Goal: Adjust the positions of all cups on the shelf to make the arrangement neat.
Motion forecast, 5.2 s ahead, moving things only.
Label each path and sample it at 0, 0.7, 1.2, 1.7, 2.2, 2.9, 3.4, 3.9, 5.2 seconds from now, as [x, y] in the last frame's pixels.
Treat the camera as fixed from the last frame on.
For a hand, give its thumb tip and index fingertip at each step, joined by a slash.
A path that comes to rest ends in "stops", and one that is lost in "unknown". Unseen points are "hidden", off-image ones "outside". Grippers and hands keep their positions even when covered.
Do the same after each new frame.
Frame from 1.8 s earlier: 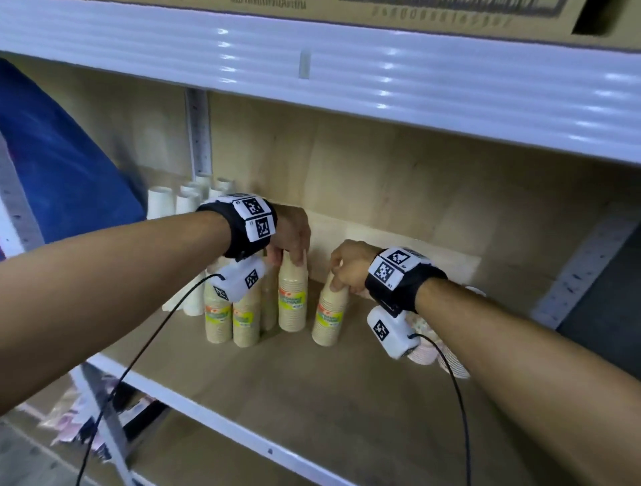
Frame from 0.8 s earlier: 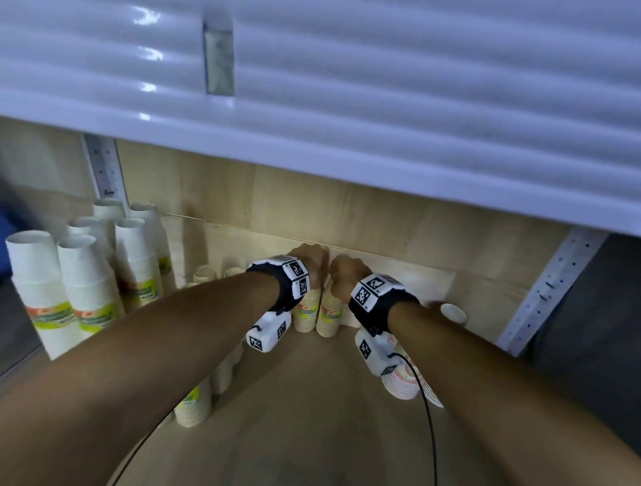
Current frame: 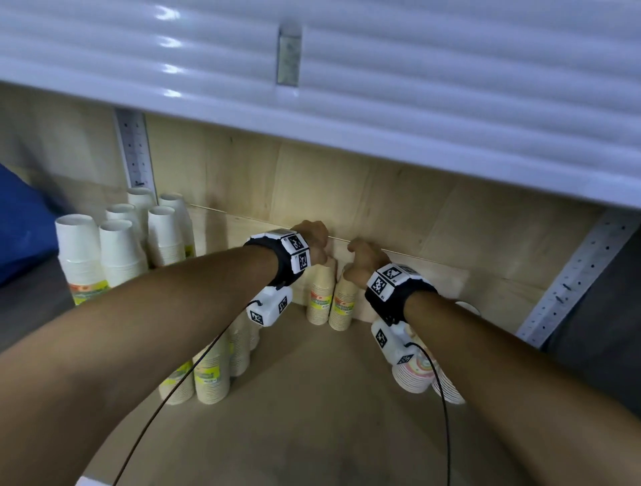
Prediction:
brown paper cup stack: [320, 295] [315, 298] [308, 301] stops
brown paper cup stack: [177, 382] [177, 382] [151, 387] [152, 398] [236, 368] [310, 316] [317, 311] [319, 310] [315, 319]
brown paper cup stack: [211, 373] [211, 373] [198, 382] [199, 392] [281, 363] [367, 318] [367, 309] [367, 308] [362, 307]
brown paper cup stack: hidden [200, 361] [200, 361] [200, 361] [200, 361] [200, 361] [200, 361] [200, 361] [187, 347]
brown paper cup stack: [238, 351] [238, 351] [238, 351] [238, 351] [238, 351] [238, 351] [238, 351] [238, 351] [218, 358]
left hand: [327, 259]/[320, 245] [190, 280]/[185, 288] [168, 331]/[179, 320] [175, 341]/[191, 325] [253, 316]/[262, 307] [319, 285]/[326, 276] [327, 285]/[332, 276] [330, 281]/[333, 264] [198, 311]/[209, 294]
right hand: [346, 266]/[351, 247] [215, 304]/[222, 294] [186, 344]/[199, 326] [195, 349]/[207, 334] [279, 322]/[285, 305] [371, 292]/[373, 283] [373, 282]/[371, 273] [373, 278]/[377, 265] [214, 319]/[218, 305]

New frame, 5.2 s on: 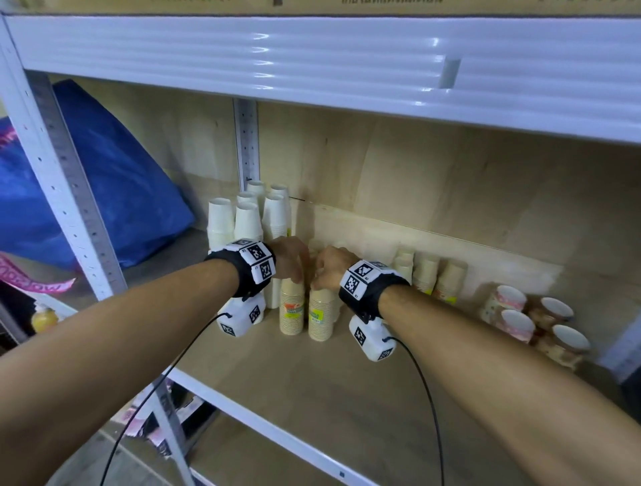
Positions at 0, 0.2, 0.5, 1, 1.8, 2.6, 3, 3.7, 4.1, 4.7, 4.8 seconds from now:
brown paper cup stack: [291, 306] [292, 306] [301, 312] [366, 308] [430, 297] [428, 295] [422, 271] stops
brown paper cup stack: [320, 313] [321, 313] [329, 315] [402, 320] [452, 311] [451, 307] [441, 318] stops
brown paper cup stack: hidden hidden hidden [320, 297] [320, 297] [320, 297] [320, 297] [311, 280] [302, 283] [321, 293] [331, 297]
brown paper cup stack: hidden hidden hidden [337, 303] [337, 303] [337, 303] [337, 303] [330, 294] [329, 296] [357, 302] [366, 306]
left hand: [299, 279]/[306, 267] [298, 280]/[307, 271] [306, 285]/[315, 276] [370, 277]/[382, 273] [435, 272]/[447, 272] [439, 267]/[445, 262] [387, 229]/[398, 219] [312, 257]/[319, 251] [314, 263]/[319, 255] [339, 267]/[345, 260] [349, 270]/[356, 262]
right hand: [313, 285]/[315, 275] [315, 289]/[317, 279] [327, 289]/[332, 278] [407, 292]/[403, 279] [458, 287]/[457, 280] [447, 285]/[451, 274] [406, 248]/[412, 231] [320, 261]/[329, 259] [326, 268]/[331, 261] [352, 275]/[361, 260] [361, 280]/[370, 264]

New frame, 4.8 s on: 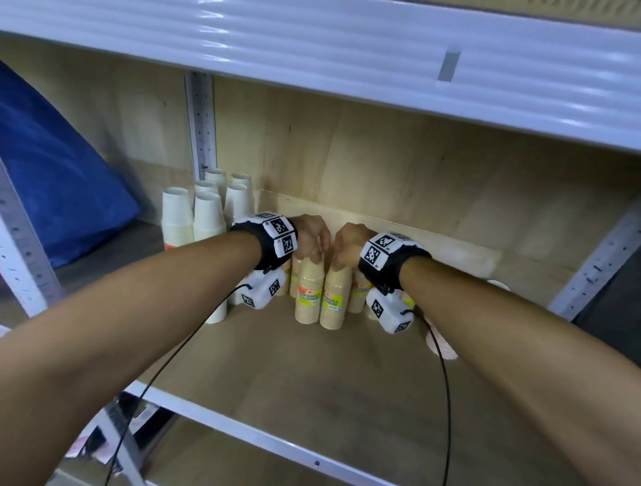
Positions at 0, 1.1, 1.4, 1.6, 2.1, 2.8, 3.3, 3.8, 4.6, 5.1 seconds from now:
brown paper cup stack: [309, 291] [355, 300] [354, 299] [356, 296] [352, 303] stops
brown paper cup stack: [335, 297] [381, 308] [381, 308] [382, 305] [376, 317] stops
brown paper cup stack: [297, 241] [297, 241] [297, 241] [297, 241] [297, 241] [277, 265] [280, 277] [325, 312] [380, 325] [378, 325]
brown paper cup stack: hidden hidden hidden hidden [304, 265] [300, 271] [306, 284] [357, 317] [413, 322] [408, 316]
left hand: [318, 262]/[324, 254] [365, 273]/[372, 266] [369, 273]/[374, 266] [374, 257]/[373, 251] [315, 218]/[315, 209] [287, 240]/[287, 237] [290, 250]/[296, 246] [335, 280]/[340, 276] [393, 299]/[399, 293] [398, 301]/[401, 292]
right hand: [330, 271]/[338, 255] [384, 286]/[392, 278] [384, 284]/[388, 273] [385, 272]/[388, 267] [334, 232]/[342, 223] [294, 248]/[300, 242] [304, 260]/[307, 250] [363, 285]/[362, 275] [418, 300]/[416, 290] [414, 295]/[413, 285]

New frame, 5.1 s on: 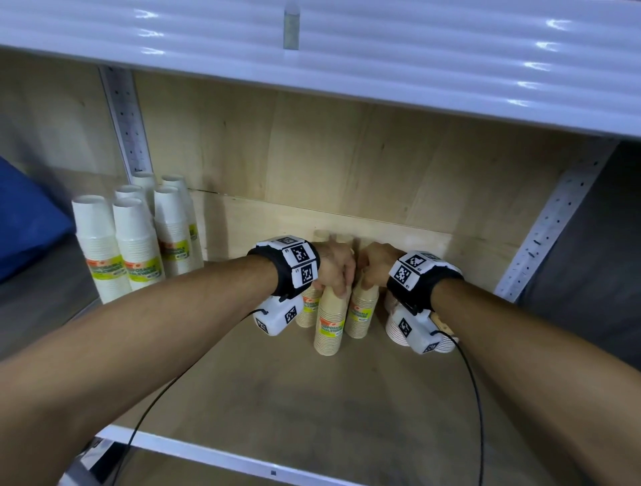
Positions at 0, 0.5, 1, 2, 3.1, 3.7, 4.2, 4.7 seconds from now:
tall white paper cup stack: [100, 250] [100, 250] [100, 250] [43, 277] [202, 221] [209, 202] [186, 189] [124, 179]
tall white paper cup stack: [138, 246] [138, 246] [138, 246] [109, 277] [252, 238] [258, 223] [255, 223] [251, 187]
left hand: [347, 294]/[351, 285] [324, 235]/[320, 224] [155, 171]/[151, 162] [103, 215]/[108, 203] [238, 190]/[245, 180] [252, 181]/[259, 175] [252, 166]/[256, 158] [192, 157]/[199, 148]
right hand: [364, 287]/[364, 277] [339, 232]/[344, 217] [221, 197]/[231, 186] [107, 216]/[119, 207] [251, 200]/[266, 185] [270, 185]/[275, 178] [270, 176]/[273, 172] [213, 166]/[225, 158]

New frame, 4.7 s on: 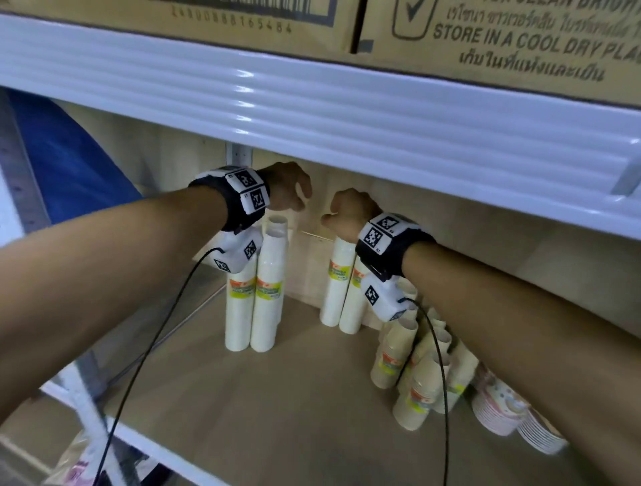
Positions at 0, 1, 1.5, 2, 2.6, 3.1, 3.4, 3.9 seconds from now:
tall white paper cup stack: [239, 301] [230, 309] [266, 306] [322, 298] [333, 290] [332, 289] [328, 312] [328, 312]
tall white paper cup stack: [267, 293] [263, 306] [297, 309] [347, 305] [357, 301] [357, 298] [351, 315] [351, 315]
left hand: [305, 205]/[309, 196] [249, 248]/[257, 234] [284, 242]/[291, 232] [335, 243]/[343, 231] [347, 241]/[356, 232] [353, 237]/[353, 223] [318, 211]/[322, 199] [260, 215]/[262, 197]
right hand: [326, 217]/[333, 208] [267, 252]/[272, 234] [296, 254]/[309, 240] [348, 255]/[362, 239] [358, 253]/[372, 239] [352, 234]/[371, 225] [337, 210]/[348, 198] [266, 219]/[276, 204]

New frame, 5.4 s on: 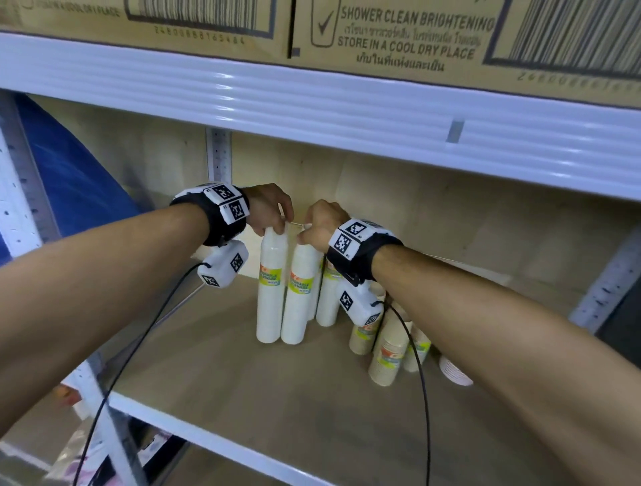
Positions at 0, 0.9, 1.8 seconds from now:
tall white paper cup stack: [270, 285] [305, 280] [307, 283]
tall white paper cup stack: [299, 291] [331, 291] [330, 291]
left hand: [283, 232]/[291, 224] [312, 234]/[325, 228] [322, 237]/[329, 227]
right hand: [298, 237]/[309, 224] [331, 242]/[340, 226] [327, 240]/[336, 226]

